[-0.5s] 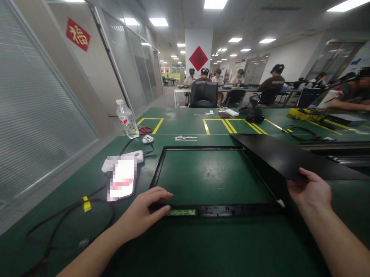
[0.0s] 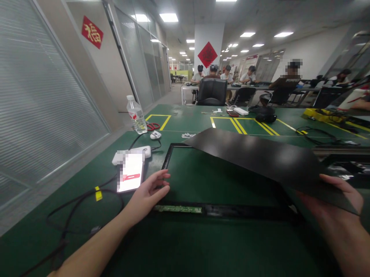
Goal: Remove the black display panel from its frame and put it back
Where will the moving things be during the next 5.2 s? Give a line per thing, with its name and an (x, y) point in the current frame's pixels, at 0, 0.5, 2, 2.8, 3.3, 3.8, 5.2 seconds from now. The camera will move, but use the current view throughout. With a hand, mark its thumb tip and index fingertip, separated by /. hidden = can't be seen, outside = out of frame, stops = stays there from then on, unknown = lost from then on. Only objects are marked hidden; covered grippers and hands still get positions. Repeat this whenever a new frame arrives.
black display panel: (277, 167) (235, 176) (212, 172) (216, 173) (217, 173) (216, 173) (211, 174)
left hand: (170, 186)/(169, 173) (160, 181)/(168, 169) (163, 179)/(162, 167) (170, 180)/(168, 168) (174, 179)/(170, 172) (175, 179)/(172, 173) (169, 181)/(167, 173)

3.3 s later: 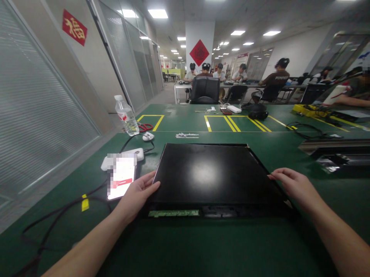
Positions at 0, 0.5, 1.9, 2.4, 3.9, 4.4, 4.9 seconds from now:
left hand: (168, 183)/(164, 175) (169, 182)/(166, 176) (163, 185)/(161, 176) (158, 183)/(156, 174) (159, 189)/(157, 180) stops
right hand: (270, 174)/(270, 177) (268, 175)/(269, 179) (262, 176)/(264, 180) (264, 176)/(264, 180) stops

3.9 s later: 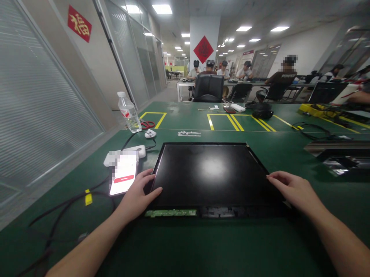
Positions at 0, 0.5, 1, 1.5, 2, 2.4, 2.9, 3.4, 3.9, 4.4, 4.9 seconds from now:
left hand: (160, 186)/(158, 177) (161, 188)/(158, 177) (161, 189)/(158, 178) (153, 202)/(161, 197) (152, 203)/(162, 201) (150, 203)/(162, 201) (150, 202)/(161, 202) (148, 203)/(160, 203) (150, 201)/(162, 196) (150, 190)/(152, 184) (148, 187)/(152, 185)

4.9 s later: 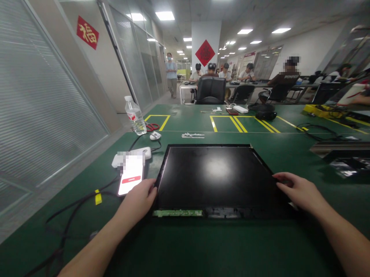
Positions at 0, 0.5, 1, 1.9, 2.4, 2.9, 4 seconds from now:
left hand: (154, 187)/(158, 186) (160, 179)/(162, 176) (158, 181)/(160, 171) (167, 181)/(159, 171) (170, 187)/(168, 179) (165, 183)/(167, 183) (171, 188)/(170, 182)

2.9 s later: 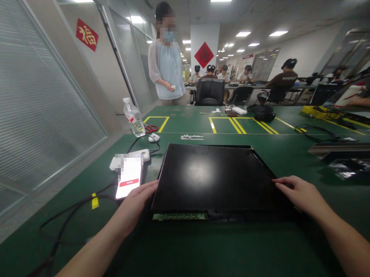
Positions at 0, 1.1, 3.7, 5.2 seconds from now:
black display panel: (215, 176) (215, 177) (300, 150) (310, 160)
left hand: (163, 186)/(165, 186) (169, 192)/(168, 184) (170, 200)/(172, 183) (173, 224)/(181, 197)
right hand: (275, 183)/(273, 184) (275, 183)/(272, 185) (336, 172)/(349, 176) (315, 179)/(326, 176)

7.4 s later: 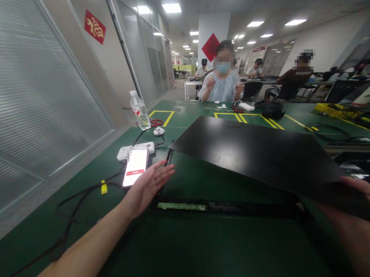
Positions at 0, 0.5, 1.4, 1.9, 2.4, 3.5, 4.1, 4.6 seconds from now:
black display panel: (263, 156) (237, 167) (204, 161) (213, 165) (216, 166) (219, 168) stops
left hand: (156, 166)/(168, 160) (152, 172)/(161, 152) (147, 170)/(151, 152) (163, 176)/(165, 160) (166, 176)/(168, 163) (170, 181)/(170, 163) (173, 182)/(172, 165) (174, 180)/(173, 168)
right hand: (330, 179)/(340, 178) (307, 182)/(306, 172) (291, 172)/(285, 166) (292, 171)/(290, 170) (288, 170)/(287, 171) unknown

